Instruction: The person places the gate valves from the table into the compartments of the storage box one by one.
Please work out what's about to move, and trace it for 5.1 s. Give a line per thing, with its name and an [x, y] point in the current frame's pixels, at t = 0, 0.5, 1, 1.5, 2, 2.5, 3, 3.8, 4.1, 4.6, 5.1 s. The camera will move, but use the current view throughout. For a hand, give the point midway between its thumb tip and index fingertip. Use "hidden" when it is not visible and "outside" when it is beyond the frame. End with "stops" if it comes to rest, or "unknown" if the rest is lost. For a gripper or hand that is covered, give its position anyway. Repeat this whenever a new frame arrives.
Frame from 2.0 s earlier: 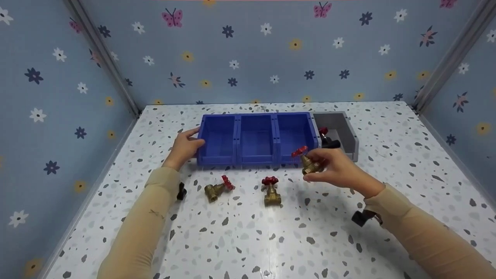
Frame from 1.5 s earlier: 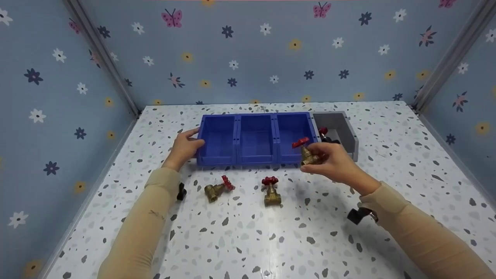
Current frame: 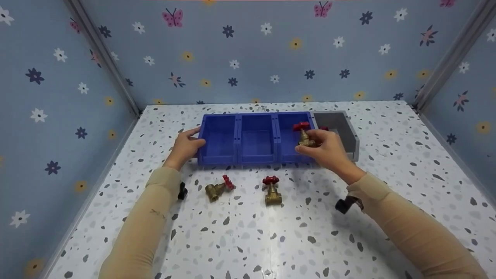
brass gate valve with red handwheel: [304, 136] [304, 132] [302, 129] [299, 128] [296, 128] [295, 127] [292, 129] [289, 133] [289, 135] [288, 138] [286, 139]
right hand: [294, 138] [294, 134] [291, 131] [288, 130] [285, 129] [284, 129] [283, 130] [280, 135] [280, 137] [280, 141] [283, 143]

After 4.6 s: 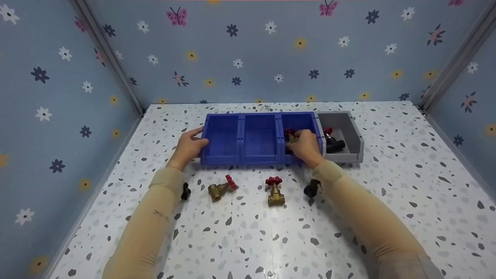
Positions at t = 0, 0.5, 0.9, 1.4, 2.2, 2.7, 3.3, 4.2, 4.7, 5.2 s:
right hand: [283, 141] [286, 143] [285, 144] [285, 139] [287, 128] [284, 132] [280, 148] [274, 178] [274, 193] [275, 200]

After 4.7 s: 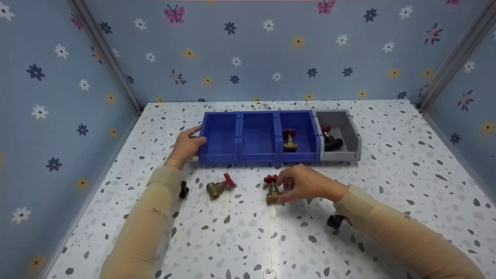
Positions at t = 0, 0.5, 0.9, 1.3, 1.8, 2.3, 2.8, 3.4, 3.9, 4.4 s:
brass gate valve with red handwheel: [272, 190] [273, 190] [271, 189] [269, 188] [268, 187] [266, 180] [268, 167] [270, 156] [269, 149] [268, 142]
right hand: [272, 191] [273, 198] [268, 197] [265, 197] [264, 195] [262, 186] [261, 174] [262, 162] [260, 154] [259, 146]

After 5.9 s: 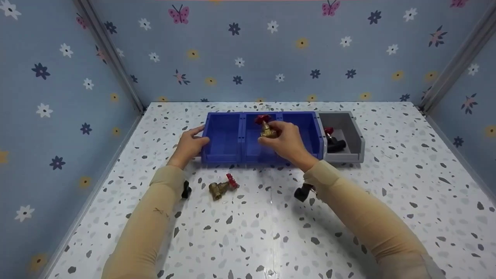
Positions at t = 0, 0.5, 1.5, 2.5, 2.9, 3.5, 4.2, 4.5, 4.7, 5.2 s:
brass gate valve with red handwheel: [266, 128] [264, 127] [262, 128] [257, 134] [256, 138] [254, 141] stops
right hand: [257, 129] [254, 127] [252, 127] [248, 132] [245, 140] [244, 145] [249, 145] [245, 140] stops

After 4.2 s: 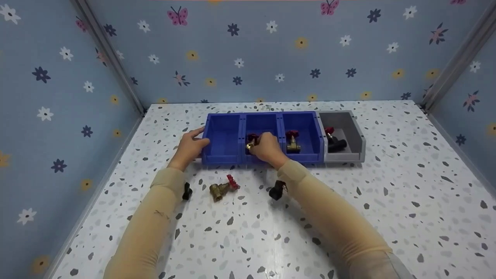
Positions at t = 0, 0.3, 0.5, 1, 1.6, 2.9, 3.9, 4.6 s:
right hand: [249, 146] [245, 141] [245, 139] [248, 140] [250, 143] [266, 120] [295, 113] [318, 110]

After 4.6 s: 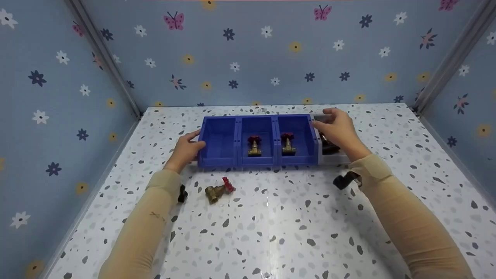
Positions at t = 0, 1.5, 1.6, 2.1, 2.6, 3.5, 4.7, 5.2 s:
left hand: [197, 132] [197, 130] [196, 130] [194, 129] [191, 129] [205, 148] [212, 186] [213, 192]
right hand: [312, 113] [346, 127] [345, 129] [345, 135] stops

